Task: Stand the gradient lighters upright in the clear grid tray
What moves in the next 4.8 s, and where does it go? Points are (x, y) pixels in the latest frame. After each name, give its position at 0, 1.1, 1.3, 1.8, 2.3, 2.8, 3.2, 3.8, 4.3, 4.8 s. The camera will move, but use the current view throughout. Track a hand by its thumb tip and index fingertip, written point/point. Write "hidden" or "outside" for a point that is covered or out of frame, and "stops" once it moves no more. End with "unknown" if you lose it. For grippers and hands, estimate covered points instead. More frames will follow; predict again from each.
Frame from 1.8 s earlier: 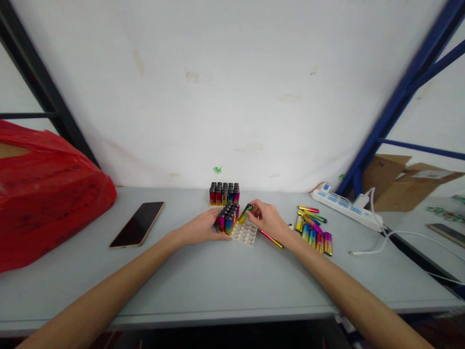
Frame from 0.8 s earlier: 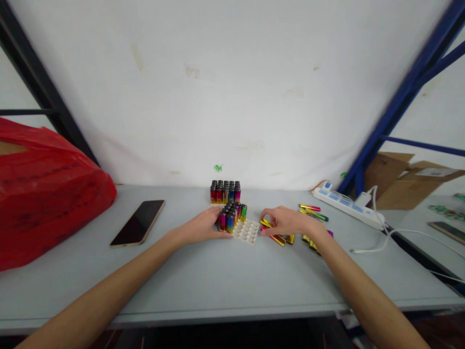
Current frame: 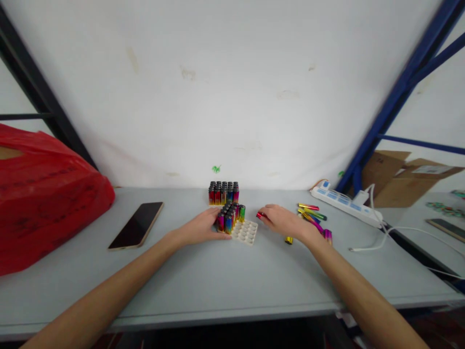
red-gold gradient lighter: (262, 217) (261, 211) (262, 210) (244, 222) (243, 219) (242, 215) stops
silver-gold gradient lighter: (269, 224) (269, 224) (269, 224) (269, 224) (269, 224) (269, 224) (271, 220) (272, 218) (261, 207) (261, 204)
right hand: (260, 217)/(259, 219) (250, 208)/(263, 221) (251, 207)/(262, 218) (243, 214)/(248, 222) (241, 214)/(248, 221) (239, 218)/(246, 222) (239, 218)/(251, 221) (274, 224)/(270, 215) (262, 208)/(257, 199) (258, 197)/(257, 199)

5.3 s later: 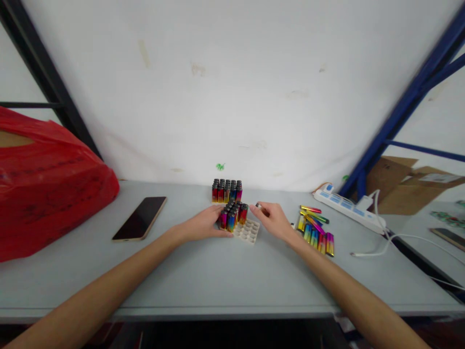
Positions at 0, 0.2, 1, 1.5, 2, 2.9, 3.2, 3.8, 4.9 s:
silver-gold gradient lighter: (261, 207) (260, 207) (250, 219) (242, 218) (241, 218) (241, 218) (241, 218) (241, 218) hidden
pinkish red-gold gradient lighter: (311, 209) (311, 209) (311, 209) (311, 209) (294, 206) (267, 201) (262, 205) (268, 206) (241, 221)
right hand: (250, 207)/(263, 218) (253, 209)/(263, 219) (247, 209)/(256, 220) (240, 219)/(247, 222) (304, 201)/(301, 199) (263, 198)/(264, 203) (262, 196)/(260, 202) (259, 204)/(268, 213) (236, 221)/(242, 222)

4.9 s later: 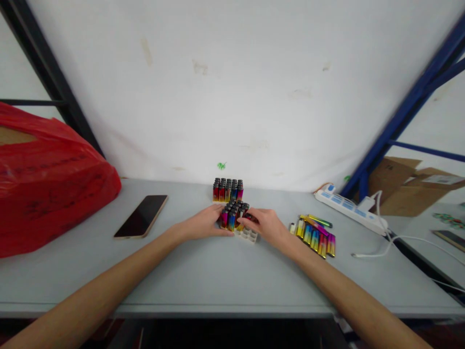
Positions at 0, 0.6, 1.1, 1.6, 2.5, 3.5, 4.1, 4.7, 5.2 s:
silver-gold gradient lighter: (292, 229) (292, 229) (289, 233) (268, 214) (262, 205) (238, 224) stops
green-gold gradient lighter: (320, 220) (320, 220) (320, 220) (320, 220) (320, 220) (320, 220) (304, 215) (290, 210) (283, 208)
silver-gold gradient lighter: (300, 228) (300, 228) (300, 228) (300, 228) (300, 228) (300, 228) (300, 228) (271, 225) (265, 222)
blue-gold gradient lighter: (307, 233) (307, 233) (307, 233) (307, 233) (307, 233) (307, 233) (307, 233) (278, 231) (271, 225)
blue-gold gradient lighter: (315, 238) (315, 238) (315, 238) (315, 238) (315, 238) (315, 238) (315, 238) (284, 236) (278, 229)
red-gold gradient lighter: (323, 244) (323, 244) (323, 244) (323, 244) (323, 244) (323, 244) (323, 244) (292, 241) (285, 232)
right hand: (237, 220)/(243, 221) (256, 204)/(265, 214) (284, 225)/(285, 217) (258, 206)/(260, 213) (254, 204)/(257, 213) (235, 221)/(250, 228) (290, 205)/(292, 198) (268, 216)/(270, 205) (275, 192)/(273, 194)

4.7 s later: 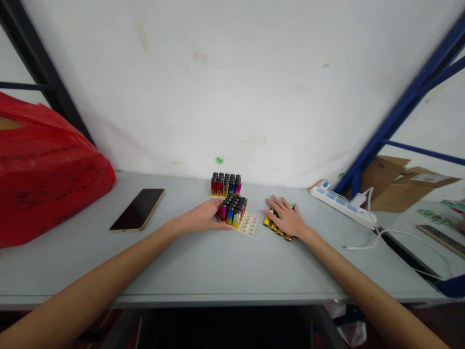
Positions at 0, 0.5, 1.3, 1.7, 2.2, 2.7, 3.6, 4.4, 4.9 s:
green-gold gradient lighter: (286, 205) (280, 203) (280, 203) (280, 203) (280, 203) (280, 203) (280, 203) (278, 201) (276, 191)
magenta-gold gradient lighter: (325, 236) (325, 236) (298, 222) (286, 186) (262, 205) (256, 205) (249, 210) stops
red-gold gradient lighter: (288, 235) (282, 227) stops
right hand: (265, 211)/(266, 200) (272, 187)/(269, 190) (290, 220)/(288, 212) (281, 186)/(278, 186) (256, 193)/(264, 212) (253, 194)/(250, 210) (247, 205)/(252, 209) (276, 196)/(275, 197) (274, 190)/(278, 192)

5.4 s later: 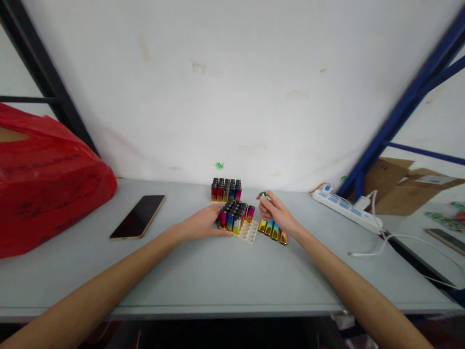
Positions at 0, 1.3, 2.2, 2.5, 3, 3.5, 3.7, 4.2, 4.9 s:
green-gold gradient lighter: (264, 197) (266, 206) (249, 215) stops
blue-gold gradient lighter: hidden hidden hidden hidden (275, 210) (281, 197) (275, 197) (263, 200) (262, 211)
right hand: (261, 196)/(259, 202) (262, 196)/(256, 203) (247, 216)/(255, 218) (249, 218)/(261, 222) (277, 211)/(278, 212) (280, 195)/(280, 196) (273, 191)/(276, 198) (258, 198)/(260, 209) (249, 208)/(261, 218)

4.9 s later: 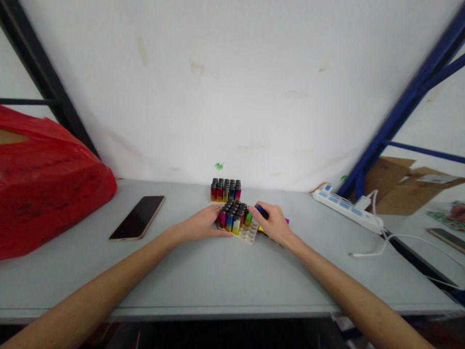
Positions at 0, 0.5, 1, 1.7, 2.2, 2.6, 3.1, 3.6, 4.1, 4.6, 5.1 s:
blue-gold gradient lighter: (262, 211) (261, 210) (269, 210) (250, 219) (249, 221) (246, 221) (246, 221) (248, 218) stops
magenta-gold gradient lighter: (286, 220) (286, 220) (286, 220) (286, 220) (286, 220) (286, 220) (286, 220) (278, 216) (275, 201) (267, 195) (276, 192)
right hand: (249, 208)/(260, 219) (250, 208)/(255, 215) (260, 197)/(261, 205) (252, 202)/(248, 211) (253, 201)/(250, 210) (246, 203)/(243, 212) (242, 209)/(240, 219) (277, 216)/(278, 213) (270, 203)/(272, 204) (266, 193)/(265, 192) (269, 186)/(271, 198)

